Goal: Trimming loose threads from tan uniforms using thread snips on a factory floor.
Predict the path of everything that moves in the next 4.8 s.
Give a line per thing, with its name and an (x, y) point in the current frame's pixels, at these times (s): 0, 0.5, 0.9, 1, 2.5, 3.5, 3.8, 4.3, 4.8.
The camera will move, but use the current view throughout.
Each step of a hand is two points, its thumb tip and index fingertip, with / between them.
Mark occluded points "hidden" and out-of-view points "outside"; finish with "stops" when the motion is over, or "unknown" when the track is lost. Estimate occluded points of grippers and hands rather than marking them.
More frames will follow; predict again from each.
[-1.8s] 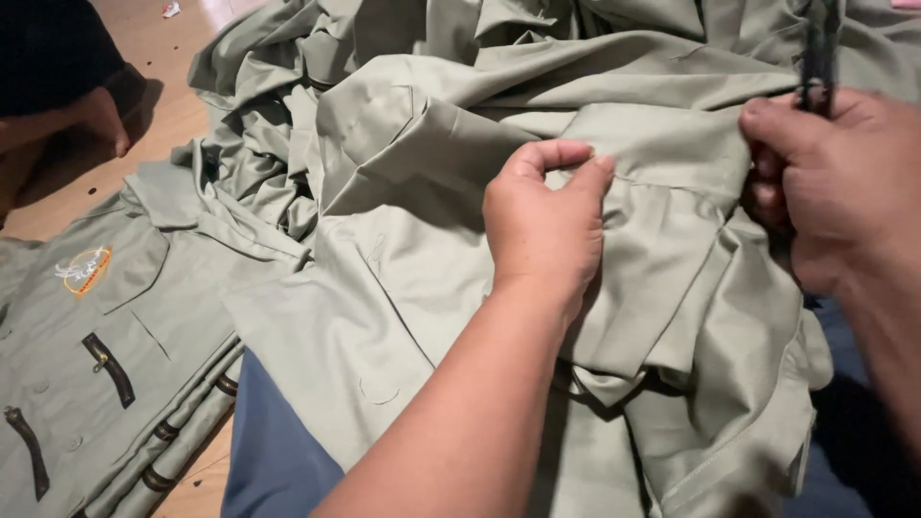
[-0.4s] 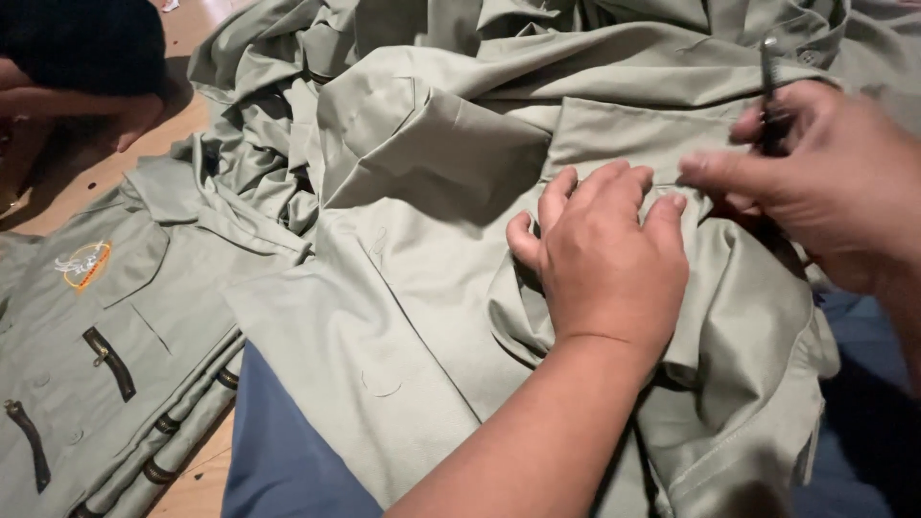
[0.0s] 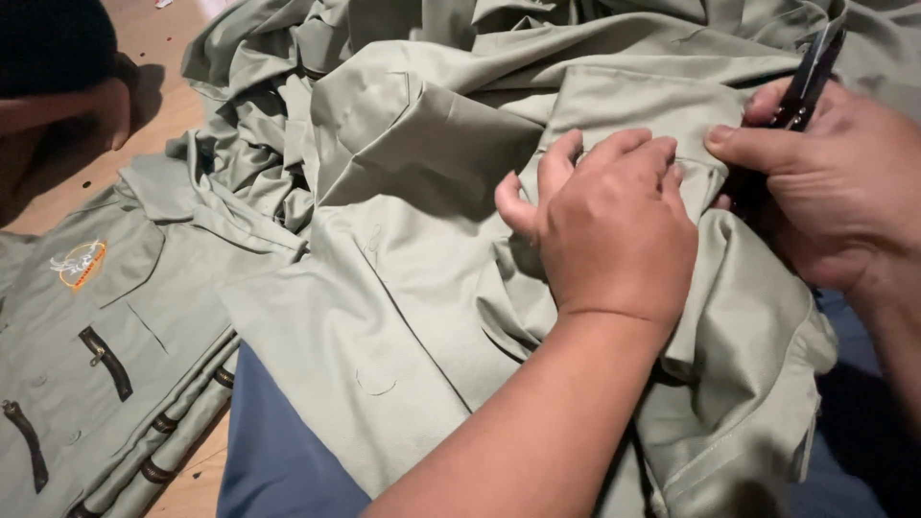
black thread snips: (803, 94) (774, 114) (808, 80) (810, 78) (864, 61) (732, 125) (805, 74) (776, 92) (740, 107)
left hand: (668, 169)/(681, 163) (607, 153)/(615, 155) (698, 197)/(657, 162) (637, 164)/(634, 188) (627, 178)/(616, 231) (650, 183)/(601, 127) (631, 187)/(610, 136) (691, 162)/(684, 144) (634, 152)/(640, 158)
right hand: (705, 134)/(754, 114) (701, 141)/(731, 130) (740, 112)/(761, 104) (743, 113)/(764, 103) (760, 84)/(794, 65) (664, 151)/(687, 116) (708, 122)/(767, 93) (689, 134)/(747, 110) (729, 147)/(709, 96)

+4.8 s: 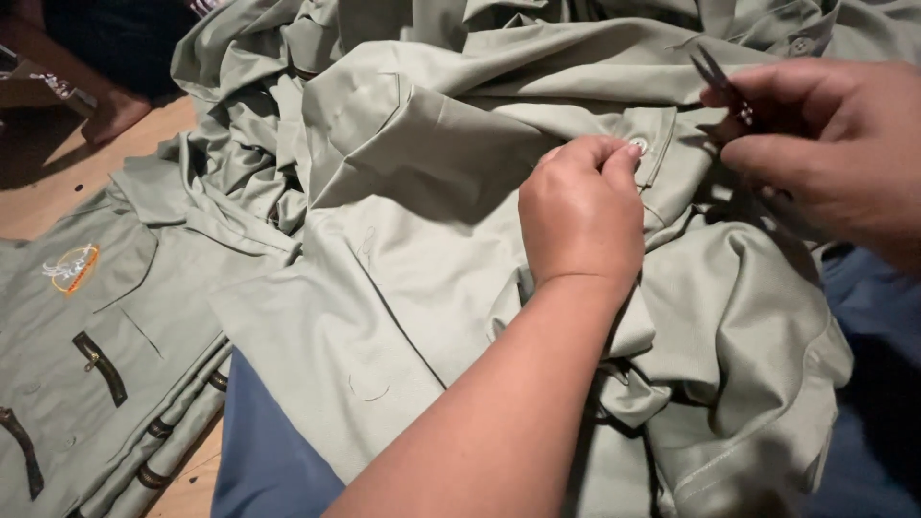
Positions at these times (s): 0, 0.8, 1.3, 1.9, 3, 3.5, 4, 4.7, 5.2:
black thread snips: (734, 104) (705, 144) (696, 146) (698, 151) (688, 141) (679, 145) (684, 141) (692, 136) (675, 144)
left hand: (628, 150)/(634, 156) (622, 142)/(628, 159) (611, 140)/(618, 153) (583, 150)/(599, 152) (595, 146)/(607, 160) (598, 147)/(606, 161) (645, 148)/(642, 107) (592, 129)/(608, 131) (594, 129)/(599, 131)
right hand: (724, 144)/(703, 92) (686, 165)/(714, 161) (686, 153)/(709, 164) (681, 166)/(704, 162) (674, 156)/(701, 145) (675, 151)/(703, 162) (726, 88)/(734, 144) (678, 145)/(693, 124) (669, 150)/(691, 147)

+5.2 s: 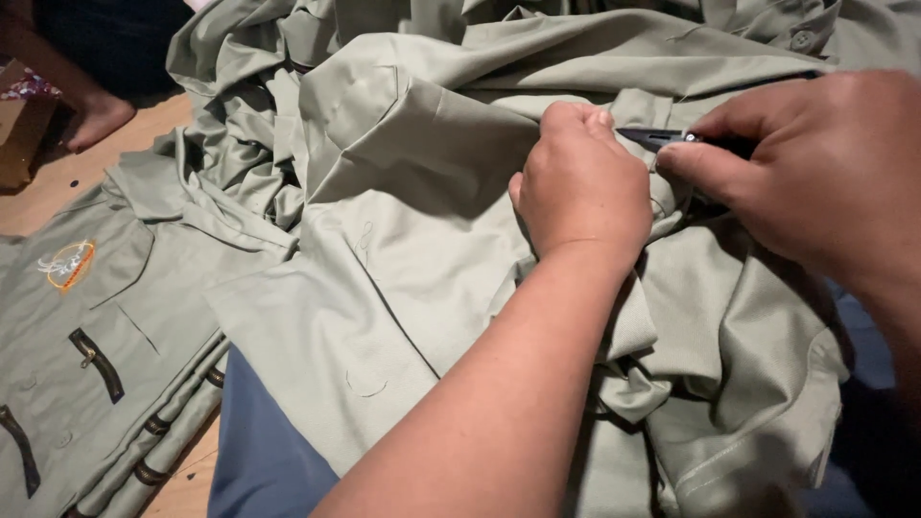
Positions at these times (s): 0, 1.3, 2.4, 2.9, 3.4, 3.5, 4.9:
black thread snips: (676, 140) (822, 48) (702, 101) (682, 109) (627, 137) (628, 135) (616, 140)
left hand: (595, 124)/(599, 126) (629, 112)/(638, 96) (636, 116)/(633, 116) (587, 114)/(602, 123) (572, 111)/(581, 125) (576, 109)/(585, 124) (557, 114)/(563, 124)
right hand: (670, 145)/(692, 142) (738, 67)/(766, 93) (656, 150)/(664, 122) (695, 103)/(697, 108) (635, 146)/(650, 137) (637, 145)/(653, 134) (619, 153)/(631, 138)

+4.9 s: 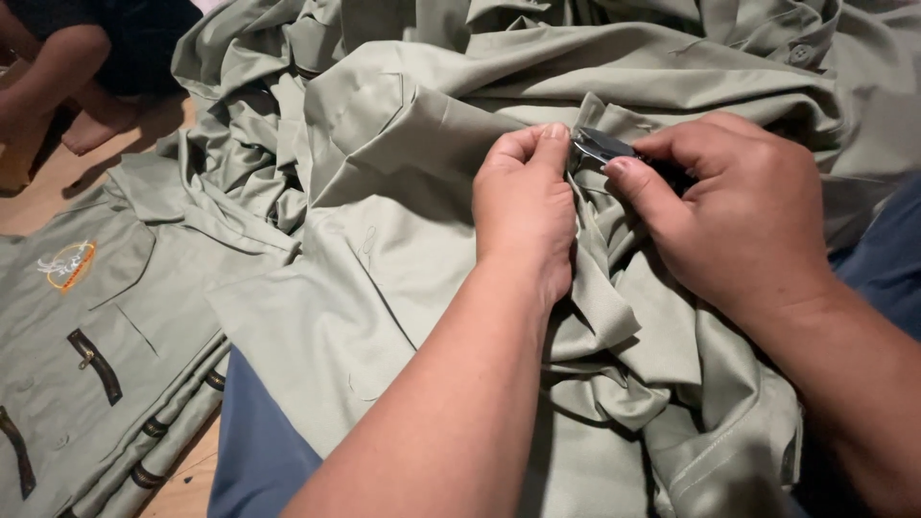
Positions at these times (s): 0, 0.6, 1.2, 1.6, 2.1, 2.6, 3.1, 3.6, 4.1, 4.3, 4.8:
black thread snips: (616, 151) (609, 153) (604, 160) (603, 165) (593, 169) (601, 155) (658, 116) (728, 94) (827, 64) (864, 65) (759, 88)
left hand: (557, 124)/(564, 134) (553, 127)/(559, 135) (562, 137)/(568, 146) (567, 162)/(572, 168) (549, 162)/(554, 166) (506, 153)/(522, 159) (543, 158)/(560, 154) (631, 159)/(602, 134) (571, 145)/(563, 125) (556, 135)/(542, 125) (486, 156)/(469, 135)
right hand: (619, 164)/(631, 150) (620, 161)/(626, 161) (606, 173)/(622, 163) (603, 181)/(626, 168) (604, 180)/(613, 175) (618, 166)/(623, 166) (679, 118)/(665, 167) (671, 118)/(676, 122) (749, 86)/(752, 118) (781, 54)/(813, 71) (680, 125)/(694, 119)

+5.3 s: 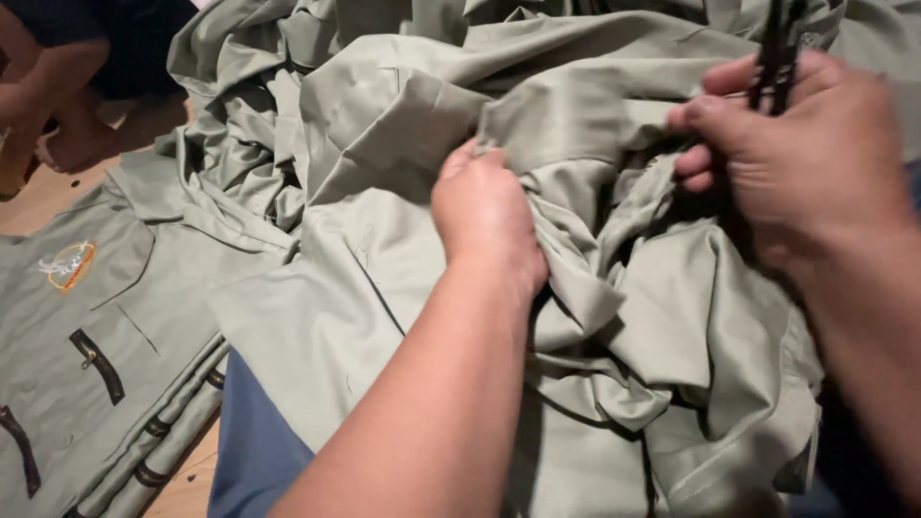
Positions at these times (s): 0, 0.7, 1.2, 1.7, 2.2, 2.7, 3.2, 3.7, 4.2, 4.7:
black thread snips: (777, 65) (710, 140) (757, 50) (755, 61) (776, 54) (820, 46) (701, 89) (804, 56) (714, 103) hidden
left hand: (502, 158)/(494, 130) (460, 107)/(468, 119) (547, 115)/(555, 100) (594, 95)/(550, 78) (596, 114)/(558, 77) (556, 122)/(551, 76) (546, 72)/(519, 30) (631, 155)/(550, 88) (621, 138)/(560, 48) (610, 183)/(602, 132)
right hand: (685, 97)/(715, 80) (656, 185)/(666, 177) (677, 59)/(685, 69) (664, 105)/(698, 102) (702, 94)/(720, 111) (716, 67)/(769, 86) (619, 121)/(655, 93) (700, 76)/(775, 51) (650, 127)/(649, 124) (658, 95)/(670, 138)

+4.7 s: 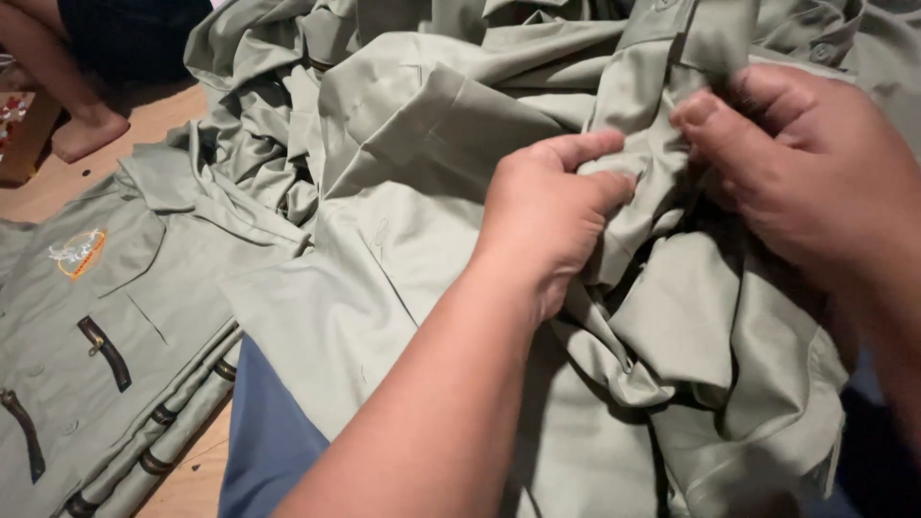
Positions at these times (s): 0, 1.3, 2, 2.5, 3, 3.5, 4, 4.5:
black thread snips: hidden (680, 127) (677, 126) (724, 86) (687, 132) (740, 116) (787, 101) (829, 88)
left hand: (630, 184)/(622, 134) (633, 136)/(569, 80) (638, 136)/(568, 81) (613, 162)/(575, 81) (549, 38)/(629, 40) (632, 156)/(549, 137) (593, 173)/(616, 179) (661, 210)/(652, 208)
right hand: (681, 98)/(691, 141) (677, 124)/(684, 111) (675, 127)/(679, 111) (726, 63)/(700, 112) (625, 173)/(634, 139) (806, 98)/(784, 29) (884, 133)/(891, 70) (743, 105)/(777, 74)

